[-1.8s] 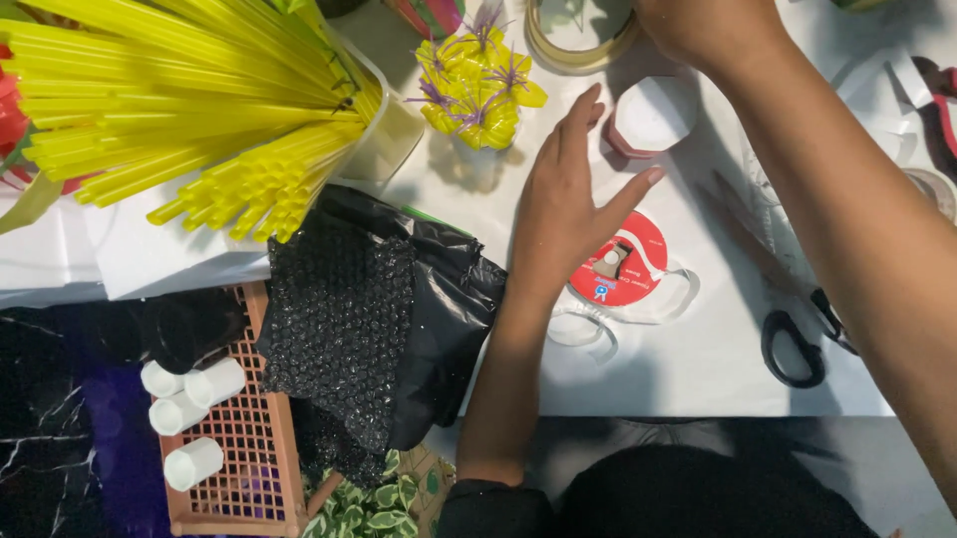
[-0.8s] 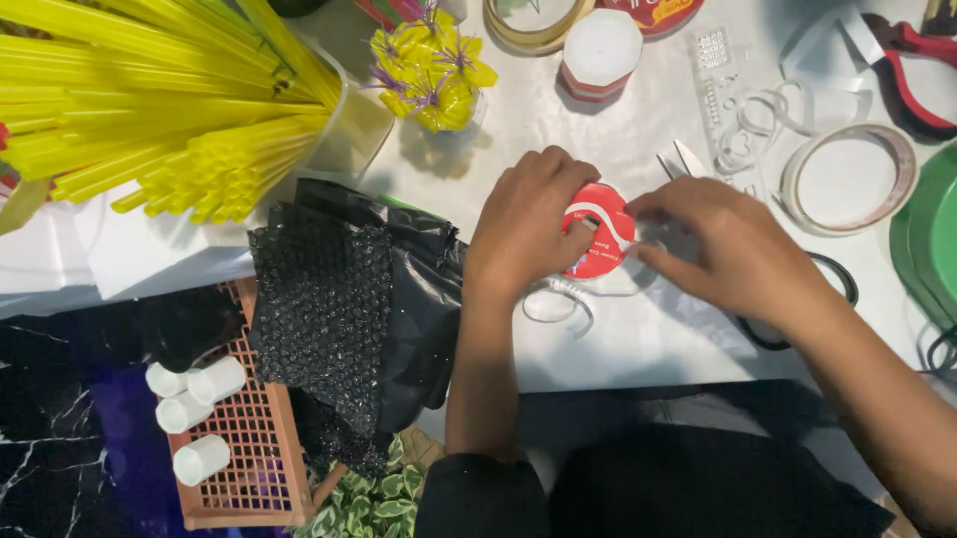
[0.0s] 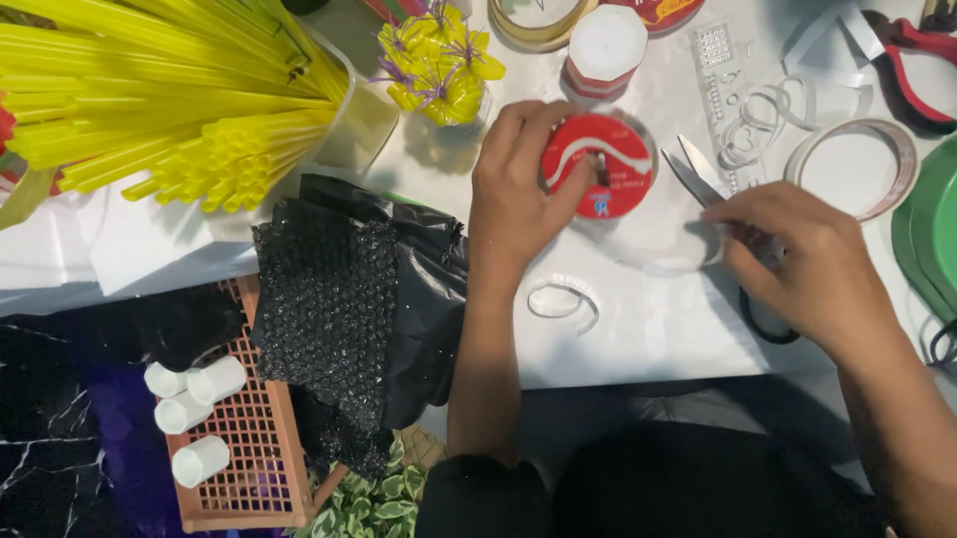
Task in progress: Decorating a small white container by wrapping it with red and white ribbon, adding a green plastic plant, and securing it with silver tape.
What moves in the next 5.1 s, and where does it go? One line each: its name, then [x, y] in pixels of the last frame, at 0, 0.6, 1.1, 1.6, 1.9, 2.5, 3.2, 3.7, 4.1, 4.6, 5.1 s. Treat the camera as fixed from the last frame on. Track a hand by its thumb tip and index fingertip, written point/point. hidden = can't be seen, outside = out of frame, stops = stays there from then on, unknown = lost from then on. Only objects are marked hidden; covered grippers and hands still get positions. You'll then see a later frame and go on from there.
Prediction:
red spool of silver ribbon: [597, 166] [702, 200] [681, 173] [664, 165] [660, 154] [680, 161] [699, 169] [691, 187] [691, 183] [681, 191] [681, 193]
left hand: [581, 153]/[571, 110] [673, 193]/[681, 131] [699, 235]/[665, 97] [670, 226]/[642, 88] [653, 211]/[626, 81] [713, 211]/[656, 91] [723, 226]/[676, 93] [728, 230]/[737, 153] [712, 207]/[730, 145] [698, 230]/[725, 130] [676, 259]/[717, 124]
right hand: [728, 241]/[708, 219] [711, 271]/[704, 138] [755, 202]/[705, 131] [708, 191]/[684, 162] [702, 198]/[675, 171] [705, 230]/[695, 210] [737, 229]/[751, 204] [748, 231]/[757, 203] [747, 231]/[769, 204] [775, 244]/[744, 229] [752, 279]/[716, 240]

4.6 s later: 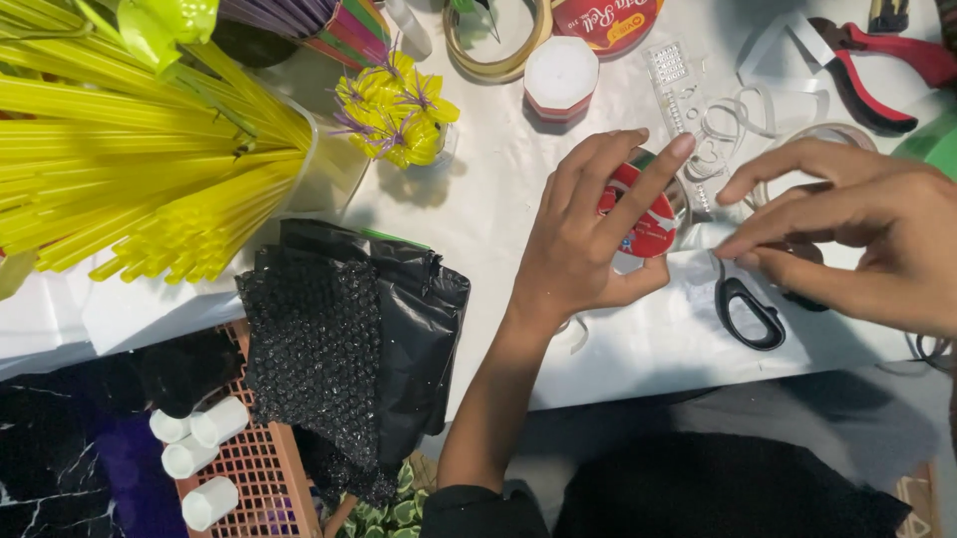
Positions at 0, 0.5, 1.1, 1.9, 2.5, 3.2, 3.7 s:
red spool of silver ribbon: [643, 214] [638, 220] [651, 225] [673, 230] [677, 237] [683, 215] [686, 216]
left hand: [671, 244]/[680, 151] [649, 278]/[672, 146] [666, 280]/[671, 142] [671, 290]/[649, 137] [688, 277]/[647, 146] [701, 269]/[675, 151] [707, 272]/[679, 158]
right hand: [745, 256]/[713, 244] [722, 295]/[682, 260] [684, 217]/[731, 183] [680, 227]/[700, 199] [705, 267]/[694, 238] [702, 238]/[702, 216] [700, 218]/[705, 207]

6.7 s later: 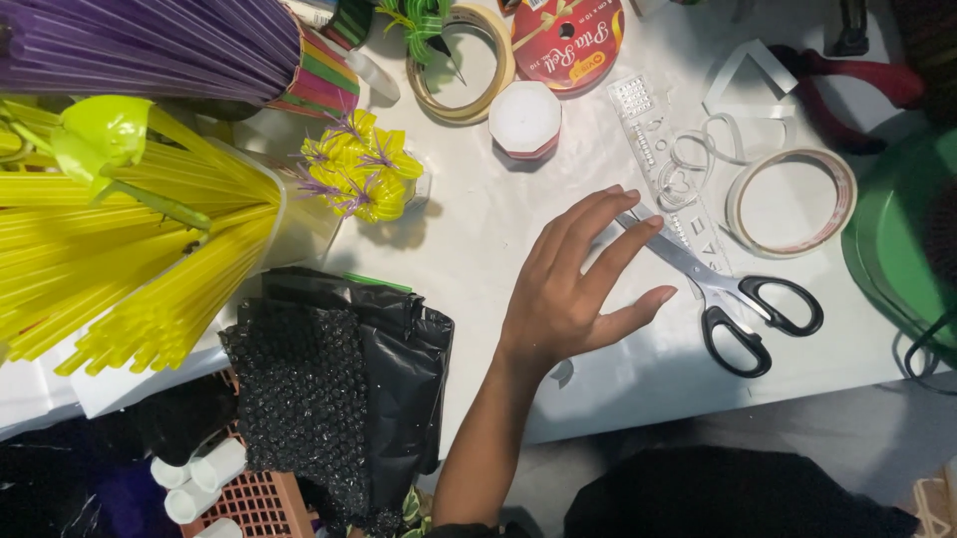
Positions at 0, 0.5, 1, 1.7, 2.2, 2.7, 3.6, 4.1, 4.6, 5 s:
short silver ribbon strip: [562, 372] [562, 372] [562, 372] [562, 372] [562, 372] [534, 369] [691, 369] [646, 323] [653, 348] [648, 358]
curled white ribbon scrap: [700, 154] [700, 154] [700, 154] [721, 122] [689, 98] stops
left hand: [675, 281]/[653, 223] [673, 281]/[654, 226] [615, 239]/[616, 208] [601, 229]/[602, 202] [561, 218]/[573, 189] [517, 206]/[529, 180] [555, 279]/[558, 265] [643, 316]/[627, 264] [576, 337]/[594, 331] [560, 339]/[556, 339]

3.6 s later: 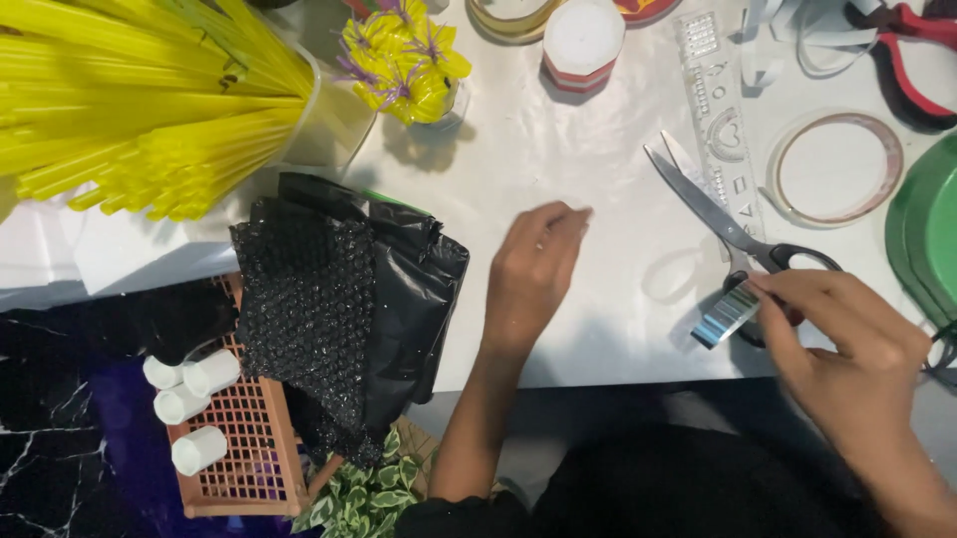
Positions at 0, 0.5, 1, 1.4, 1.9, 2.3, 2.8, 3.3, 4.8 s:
short silver ribbon strip: [725, 314] [699, 243] [694, 279] [683, 293] [650, 293] [653, 297] [653, 291] [649, 296] [644, 299]
black-handled scissors: [740, 239] [740, 239] [740, 239] [740, 239] [740, 239] [740, 239] [740, 239] [740, 239] [778, 318]
left hand: [581, 228]/[588, 212] [671, 270]/[666, 212] [598, 284]/[616, 282] [578, 287]/[573, 287] [561, 339]/[579, 338] [638, 384]/[655, 375] [641, 367]/[655, 349] [658, 384]/[643, 220] [664, 385]/[643, 207]
right hand: [772, 284]/[762, 275] [697, 243]/[694, 211] [741, 276]/[742, 259] [755, 275]/[766, 264] [707, 232]/[712, 217] [656, 205]/[652, 205] [651, 194]/[640, 190] [634, 183]/[640, 170] [787, 329]/[815, 303]

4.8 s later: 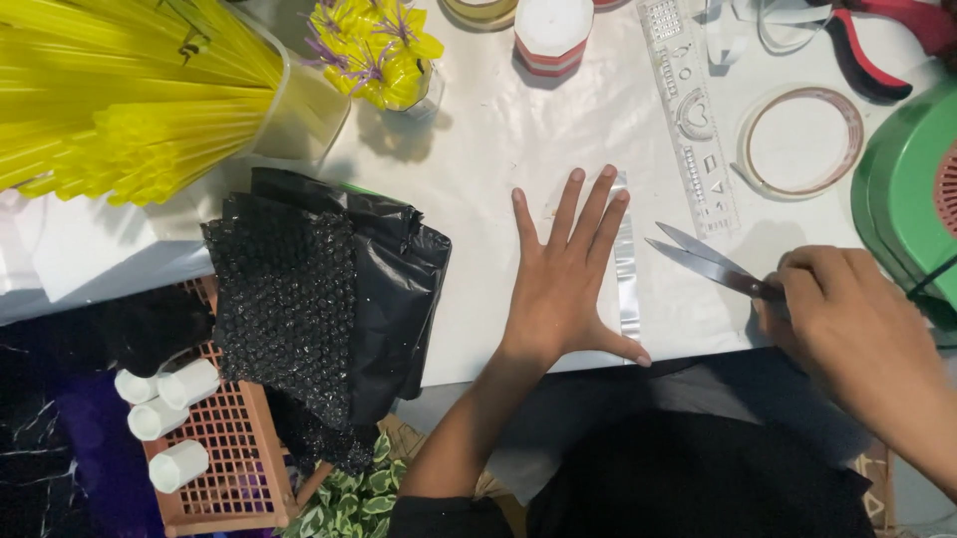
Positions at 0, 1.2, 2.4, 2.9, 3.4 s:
short silver ribbon strip: [627, 272] [631, 281] [629, 270] [636, 268] [638, 251]
clear stencil ruler: [691, 115] [661, 102] [653, 91] stops
left hand: [650, 364]/[621, 189] [650, 362]/[621, 209] [644, 345]/[653, 263] [645, 356]/[637, 321] [652, 365]/[626, 320]
right hand: [764, 302]/[788, 275] [636, 176]/[664, 140] [651, 164]/[646, 123] [737, 159]/[732, 145] [772, 178]/[781, 169]

